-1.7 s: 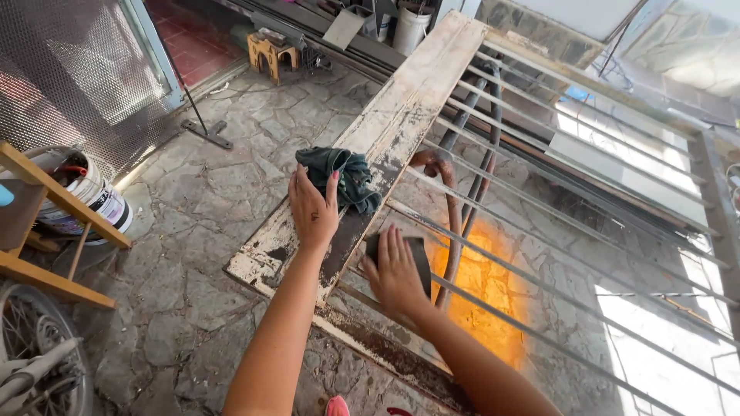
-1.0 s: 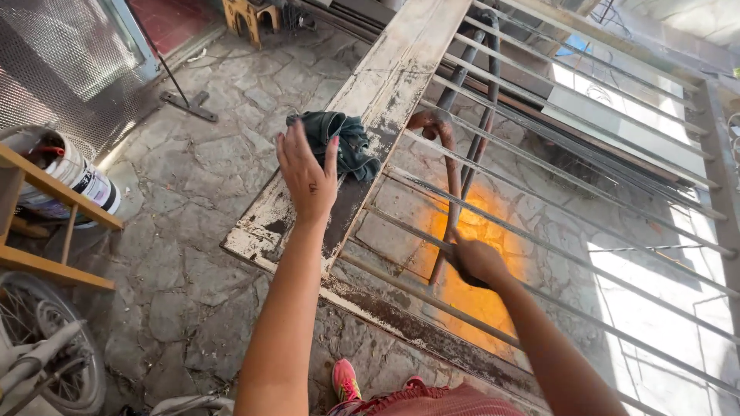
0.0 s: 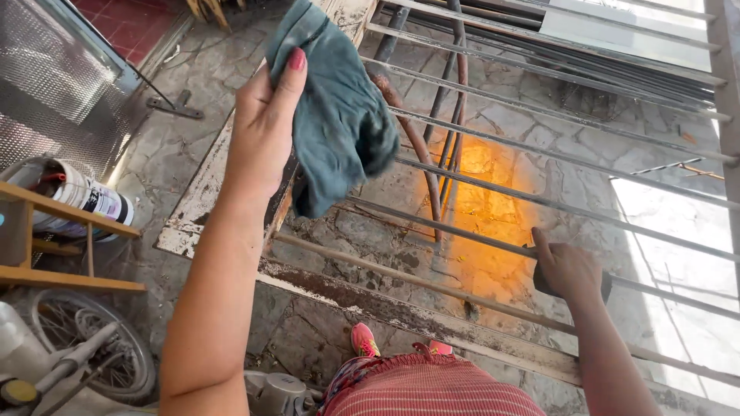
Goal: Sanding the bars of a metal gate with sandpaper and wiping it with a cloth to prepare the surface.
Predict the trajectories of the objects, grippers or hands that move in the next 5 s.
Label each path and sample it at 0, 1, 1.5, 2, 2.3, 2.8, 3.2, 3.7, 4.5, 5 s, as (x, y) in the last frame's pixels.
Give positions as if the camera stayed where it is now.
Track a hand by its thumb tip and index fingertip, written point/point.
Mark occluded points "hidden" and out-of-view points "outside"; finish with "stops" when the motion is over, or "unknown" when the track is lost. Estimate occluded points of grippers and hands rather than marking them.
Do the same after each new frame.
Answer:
dark green cloth: (333, 113) (344, 217) (352, 185) (454, 245) (337, 200) (467, 244) (339, 216) (484, 262) (364, 217) (285, 244)
dark sandpaper sheet: (567, 281) (564, 280) (566, 278) (562, 279) (561, 276) (551, 277) (558, 276) (568, 273) (542, 274) (531, 274)
left hand: (293, 59)/(314, 63) (358, 164)/(342, 151) (353, 175)/(330, 197) (440, 238)/(430, 217) (326, 195)/(330, 174) (452, 231)/(448, 230) (333, 204)/(334, 188) (461, 234)/(458, 236) (351, 211)/(351, 181) (226, 254)/(235, 242)
right hand: (534, 231)/(544, 274) (532, 230)/(536, 266) (533, 228)/(535, 260) (532, 231)/(533, 261) (533, 228)/(531, 259) (518, 230)/(520, 260) (527, 231)/(525, 259) (508, 228)/(513, 257) (508, 228)/(513, 258) (510, 248)/(503, 233)

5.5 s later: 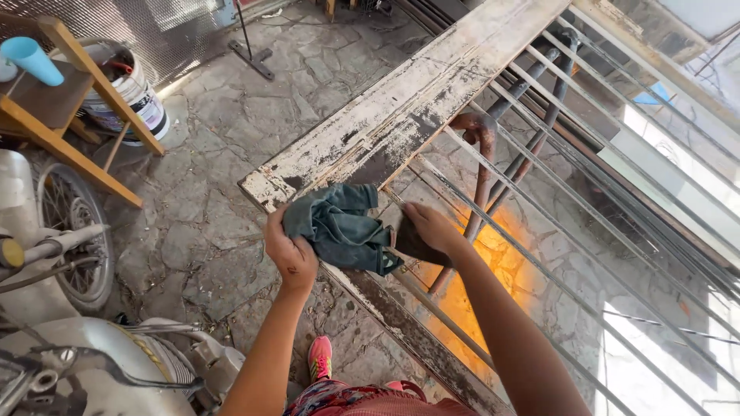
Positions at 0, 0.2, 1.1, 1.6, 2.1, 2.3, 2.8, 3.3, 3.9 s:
dark sandpaper sheet: (419, 240) (415, 236) (411, 223) (400, 217) (400, 218) (402, 219) (395, 217) stops
left hand: (280, 227)/(289, 202) (284, 235)/(292, 205) (276, 228)/(284, 204) (282, 227)/(288, 202) (286, 232)/(288, 206) (291, 244)/(289, 208) (288, 243)/(284, 208) (284, 243)/(288, 204) (292, 245)/(290, 206)
right hand: (405, 203)/(401, 204) (399, 198)/(396, 200) (394, 188)/(401, 185) (384, 193)/(381, 191) (387, 194)/(383, 198) (396, 200)/(393, 210) (390, 190)/(389, 205) (396, 200)/(397, 215) (391, 204)/(397, 215)

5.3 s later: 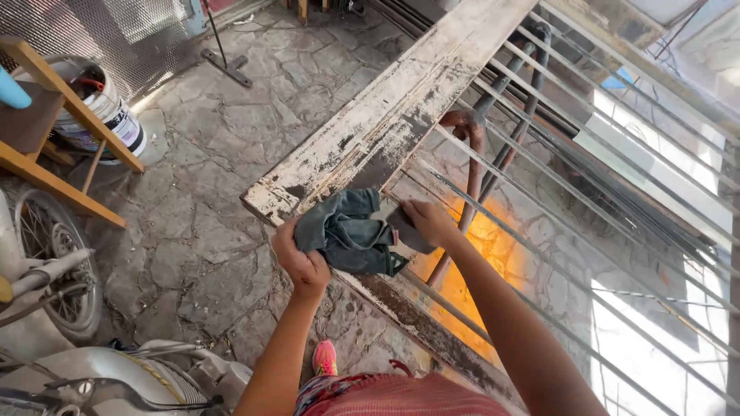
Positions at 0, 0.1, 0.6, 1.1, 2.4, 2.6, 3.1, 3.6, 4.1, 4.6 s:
dark sandpaper sheet: (409, 229) (397, 215) (400, 213) (431, 248) (404, 214) (399, 215) (389, 198) (388, 202) (395, 206) (420, 229)
right hand: (401, 198)/(401, 213) (392, 191)/(394, 207) (400, 214)/(408, 206) (420, 225)/(418, 227) (396, 194)/(398, 196) (391, 192)/(390, 194) (385, 190)/(394, 183) (389, 200)/(396, 197) (397, 206)/(404, 193) (419, 222)/(421, 237)

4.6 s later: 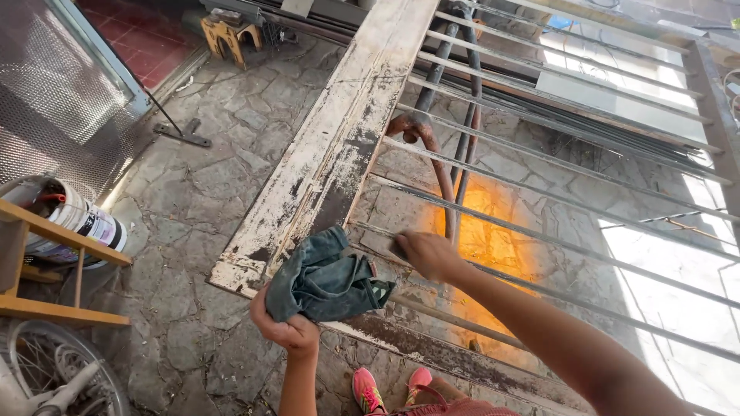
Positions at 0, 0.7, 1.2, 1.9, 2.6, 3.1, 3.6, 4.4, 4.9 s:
dark sandpaper sheet: (399, 247) (412, 265) (462, 275) (388, 252) (431, 257) (431, 257) (505, 290) (369, 243) (517, 294)
left hand: (273, 316)/(269, 290) (269, 290)/(267, 274) (260, 295)/(268, 279) (257, 299)/(274, 288) (257, 299)/(260, 281) (263, 286)/(266, 275) (269, 295)/(272, 281) (263, 297)/(272, 277) (274, 302)/(267, 281)
right hand: (395, 242)/(403, 254) (399, 240)/(402, 253) (459, 262)/(466, 276) (376, 229)/(384, 246) (438, 264)/(440, 249) (431, 262)/(437, 256) (504, 295)/(505, 295) (366, 238)/(378, 244) (520, 289)/(517, 289)

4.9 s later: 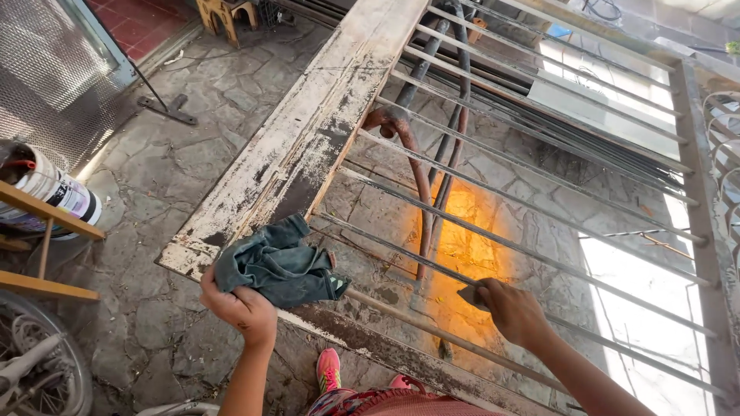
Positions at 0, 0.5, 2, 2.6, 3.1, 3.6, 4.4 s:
dark sandpaper sheet: (475, 296) (340, 230) (466, 287) (357, 257) (531, 325) (330, 234) (495, 294)
left hand: (225, 287)/(219, 265) (218, 282)/(216, 261) (215, 277)/(216, 263) (208, 283)/(220, 267) (218, 279)/(213, 263) (214, 282)/(210, 264) (216, 286)/(202, 269)
right hand: (477, 291)/(476, 291) (340, 227)/(350, 244) (466, 294)/(469, 285) (344, 223)/(355, 243) (536, 314)/(531, 322) (332, 234)/(341, 239) (491, 297)/(496, 298)

